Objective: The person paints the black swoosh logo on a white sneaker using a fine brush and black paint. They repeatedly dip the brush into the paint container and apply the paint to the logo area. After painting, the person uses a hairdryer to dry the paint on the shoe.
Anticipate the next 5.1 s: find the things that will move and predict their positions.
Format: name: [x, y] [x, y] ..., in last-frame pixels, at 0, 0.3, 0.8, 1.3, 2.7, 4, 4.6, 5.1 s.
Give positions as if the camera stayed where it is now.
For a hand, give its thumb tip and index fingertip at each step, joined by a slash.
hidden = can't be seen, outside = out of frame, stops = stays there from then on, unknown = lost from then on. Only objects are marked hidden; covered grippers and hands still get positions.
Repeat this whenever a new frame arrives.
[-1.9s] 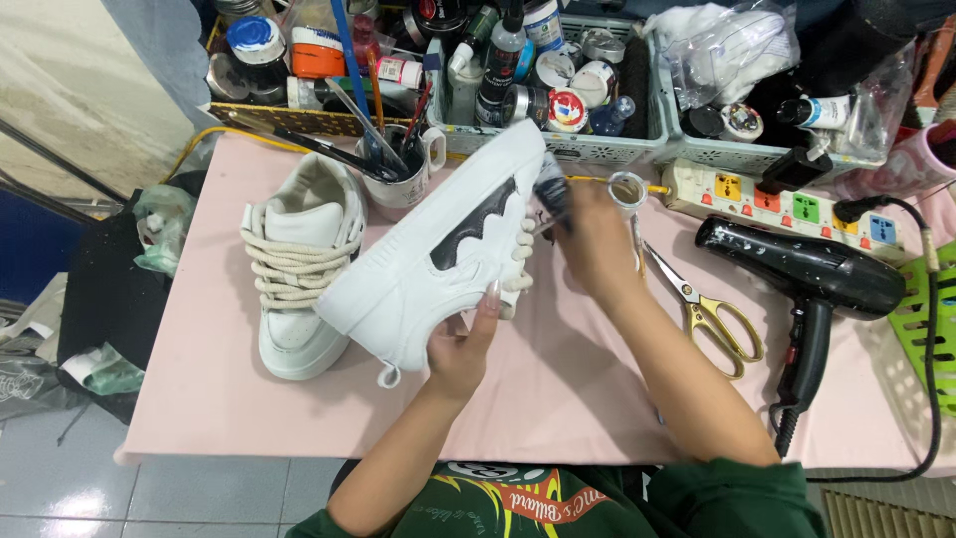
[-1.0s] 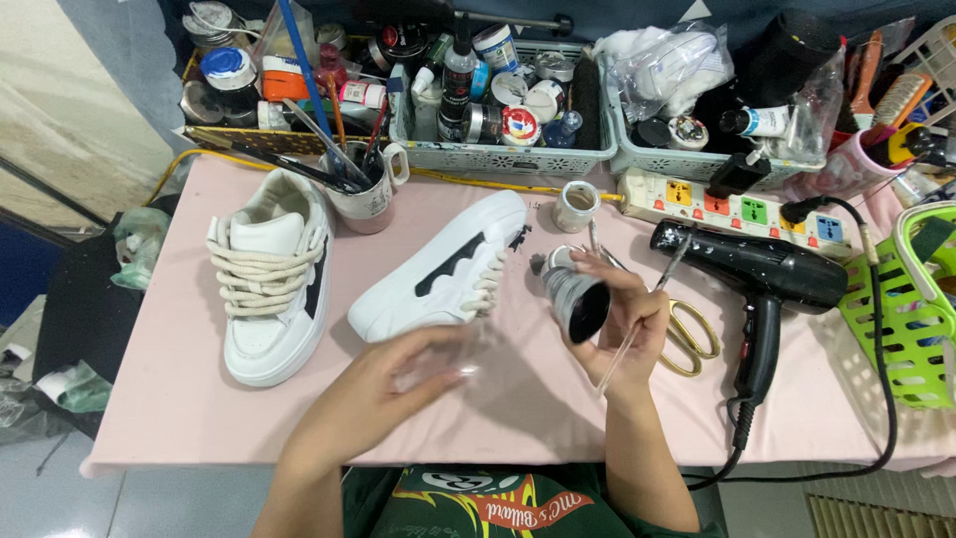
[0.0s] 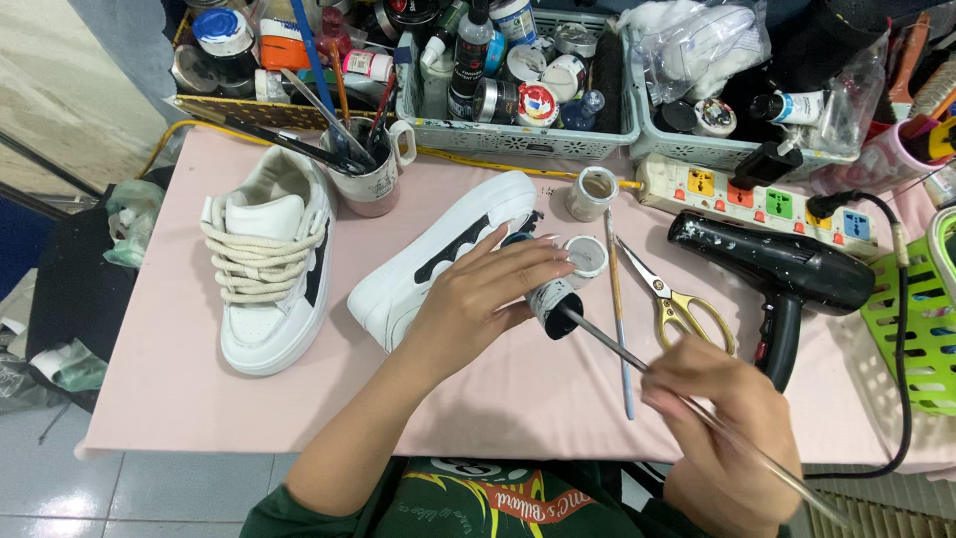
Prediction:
black paint tube: [551, 300] [546, 305] [534, 299] [534, 298] [568, 298] [574, 264] [581, 154] [570, 168]
fine paintbrush with clear handle: [702, 414] [664, 387] [689, 401] [653, 369] [669, 368] [761, 272] [732, 269] [740, 281]
left hand: [541, 314]/[568, 263] [534, 314]/[567, 266] [524, 308]/[554, 264] [523, 306]/[555, 261] [554, 328]/[584, 266] [569, 310]/[566, 236] [589, 152]/[575, 141] [548, 178]/[537, 148]
right hand: [651, 399]/[678, 388] [585, 346]/[611, 334] [628, 342]/[644, 359] [601, 325]/[622, 339] [583, 341]/[626, 330] [841, 248]/[813, 274] [773, 277]/[752, 300] [779, 278]/[759, 300]

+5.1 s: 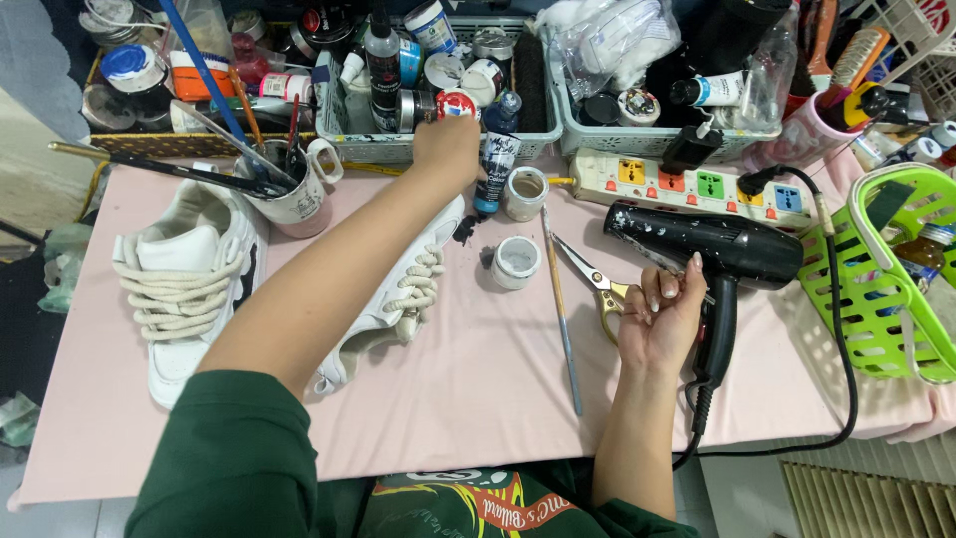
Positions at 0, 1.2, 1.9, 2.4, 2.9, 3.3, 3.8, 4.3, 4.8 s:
white sneaker with black logo: [400, 291] [395, 275] [438, 245] [411, 249] [407, 259] [434, 270] stops
fine paintbrush with clear handle: [665, 266] [519, 251] [633, 151] [621, 280] [532, 302] [525, 325] [510, 331] stops
left hand: [479, 182]/[464, 154] [344, 229]/[396, 242] [405, 271]/[390, 235] [375, 274]/[366, 242] [392, 295]/[376, 270] [417, 317]/[415, 293] [419, 317]/[414, 287] [423, 315]/[413, 288] [428, 314]/[418, 290]
right hand: [700, 260]/[684, 283] [417, 328]/[452, 333] [591, 245]/[634, 272] [652, 309]/[634, 307] [549, 309]/[543, 298] [537, 322]/[546, 322] [518, 322]/[535, 323] stops

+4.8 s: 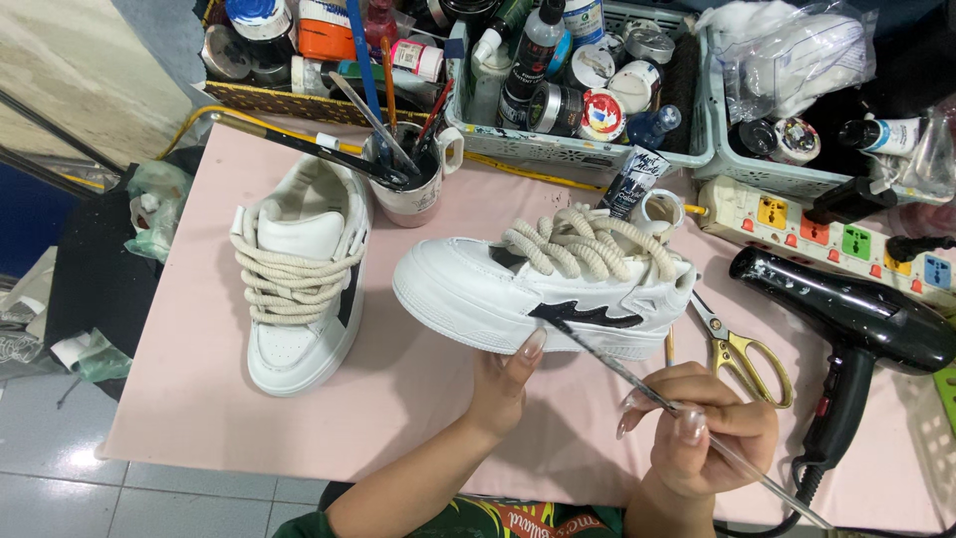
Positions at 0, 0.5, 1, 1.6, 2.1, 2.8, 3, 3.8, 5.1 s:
white sneaker with black logo: [542, 288] [541, 290] [532, 285] [527, 282] [526, 280] [523, 279] [522, 277] [519, 276] [561, 240]
fine paintbrush with clear handle: [680, 417] [685, 416] [696, 417] [660, 419] [662, 424] [667, 425] [668, 425] [668, 425] [857, 271]
left hand: [537, 342]/[523, 309] [535, 342]/[525, 308] [524, 340]/[515, 311] [527, 337]/[509, 298] [524, 335]/[500, 297] [523, 334]/[499, 296] [521, 332]/[498, 297] [519, 328]/[494, 292] [528, 227]/[489, 208]
right hand: [687, 408]/[703, 408] [698, 406]/[712, 408] [709, 407]/[722, 406] [683, 424]/[690, 435] [688, 423]/[698, 432] [692, 421]/[701, 420] [686, 418]/[659, 417] [688, 412]/[649, 403] [921, 292]/[916, 304]

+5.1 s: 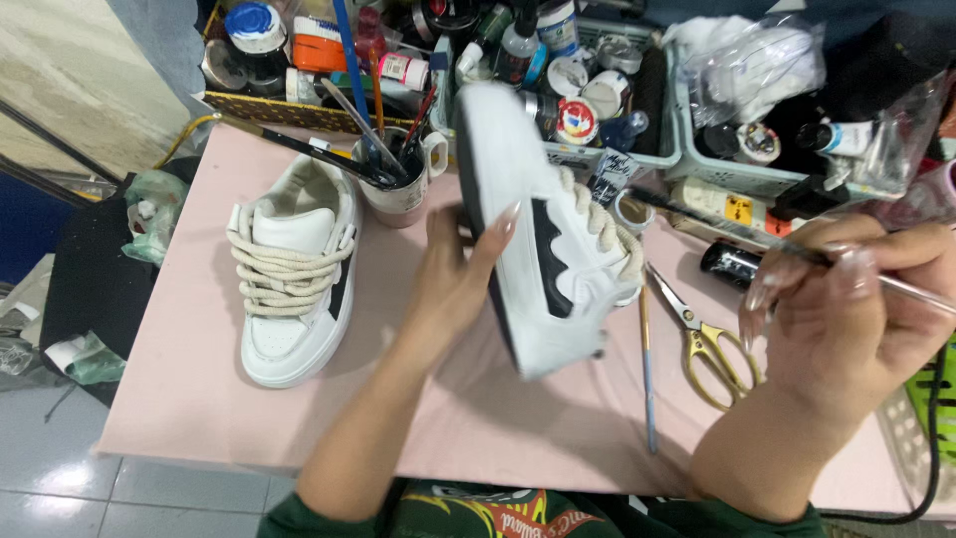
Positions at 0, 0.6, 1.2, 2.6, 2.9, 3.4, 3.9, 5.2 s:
white sneaker with black logo: [541, 236] [557, 202] [547, 206] [548, 203] [546, 204] [550, 208] [550, 208] [543, 185]
fine paintbrush with clear handle: [799, 251] [779, 309] [756, 311] [736, 319] [754, 291] [776, 272] [773, 296] [687, 365]
left hand: [508, 223]/[474, 209] [550, 167]/[491, 162] [553, 176]/[484, 170] [557, 184]/[480, 174] [555, 184]/[478, 174] [565, 199]/[486, 162] [564, 202]/[487, 159] [543, 158]/[465, 156]
right hand: [852, 266]/[851, 279] [774, 287]/[804, 286] [715, 279]/[743, 271] [702, 281]/[725, 276] [760, 275]/[781, 274] [744, 256]/[756, 251] [739, 277]/[759, 267] [634, 313]/[649, 308]

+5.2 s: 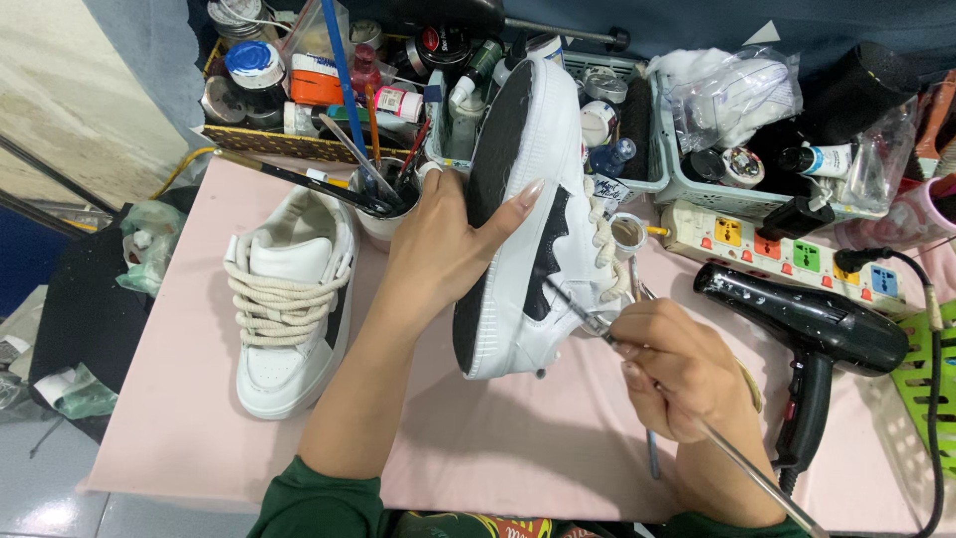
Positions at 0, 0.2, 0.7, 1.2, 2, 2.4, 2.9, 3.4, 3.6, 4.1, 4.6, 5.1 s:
white sneaker with black logo: [535, 224] [532, 223] [529, 217] [522, 217] [521, 222] [521, 223] [524, 226] [539, 203] [492, 222] [429, 337] [454, 329] [448, 342]
fine paintbrush with clear handle: [680, 403] [681, 396] [669, 401] [671, 403] [678, 353] [705, 361] [688, 386] outside [931, 520] [634, 412] [541, 348] [529, 356]
left hand: [533, 200]/[459, 195] [531, 197]/[455, 191] [529, 196]/[451, 196] [529, 200]/[449, 194] [542, 215]/[453, 190] [540, 212]/[455, 191] [540, 210]/[453, 192] [494, 186]/[477, 183] [455, 248]/[442, 221] [412, 381]/[424, 328] [403, 381]/[407, 352] [389, 405]/[385, 371]
right hand: [626, 351]/[640, 346] [635, 343]/[642, 352] [619, 346]/[633, 350] [615, 352]/[629, 350] [624, 321]/[642, 324] [676, 322]/[681, 323] [641, 334]/[659, 339] outside [884, 348]/[843, 335] [555, 350]/[604, 354] [499, 322]/[543, 318] [509, 361]/[550, 348]

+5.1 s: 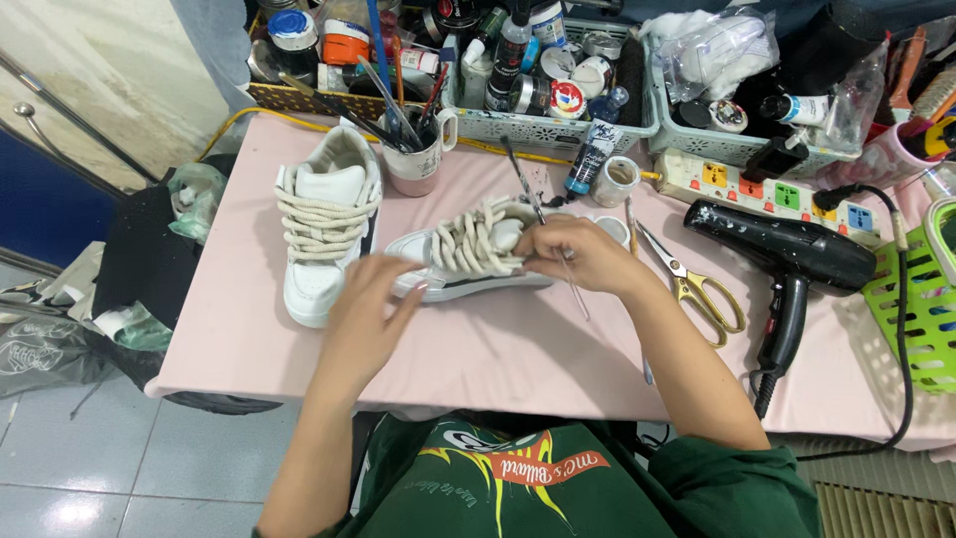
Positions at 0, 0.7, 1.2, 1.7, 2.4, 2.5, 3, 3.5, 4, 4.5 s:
white sneaker with black logo: [471, 251] [494, 256] [503, 248] [518, 240] [537, 233] [536, 230] [536, 223] [534, 228] [531, 230] [516, 234]
fine paintbrush with clear handle: [545, 227] [738, 236] [633, 267] stops
black hair dryer: [786, 254] [786, 254] [786, 254] [776, 254] [762, 237] [753, 232] [765, 236] [775, 235] [763, 250] [758, 246]
left hand: [422, 293]/[417, 268] [531, 270]/[522, 257] [497, 191]/[481, 196] [502, 178]/[494, 195] [526, 165]/[524, 180] [528, 164]/[524, 180] [530, 163]/[525, 179] [530, 166]/[527, 183] [528, 169]/[525, 187] [525, 182]/[510, 195]
right hand: [523, 268]/[560, 254] [686, 278]/[685, 265] [649, 292]/[632, 263] [751, 305]/[786, 313] [738, 296]/[771, 264] [726, 293]/[765, 264] [737, 283]/[779, 250] [739, 277]/[777, 251] [721, 296]/[780, 257] [724, 300]/[764, 259]

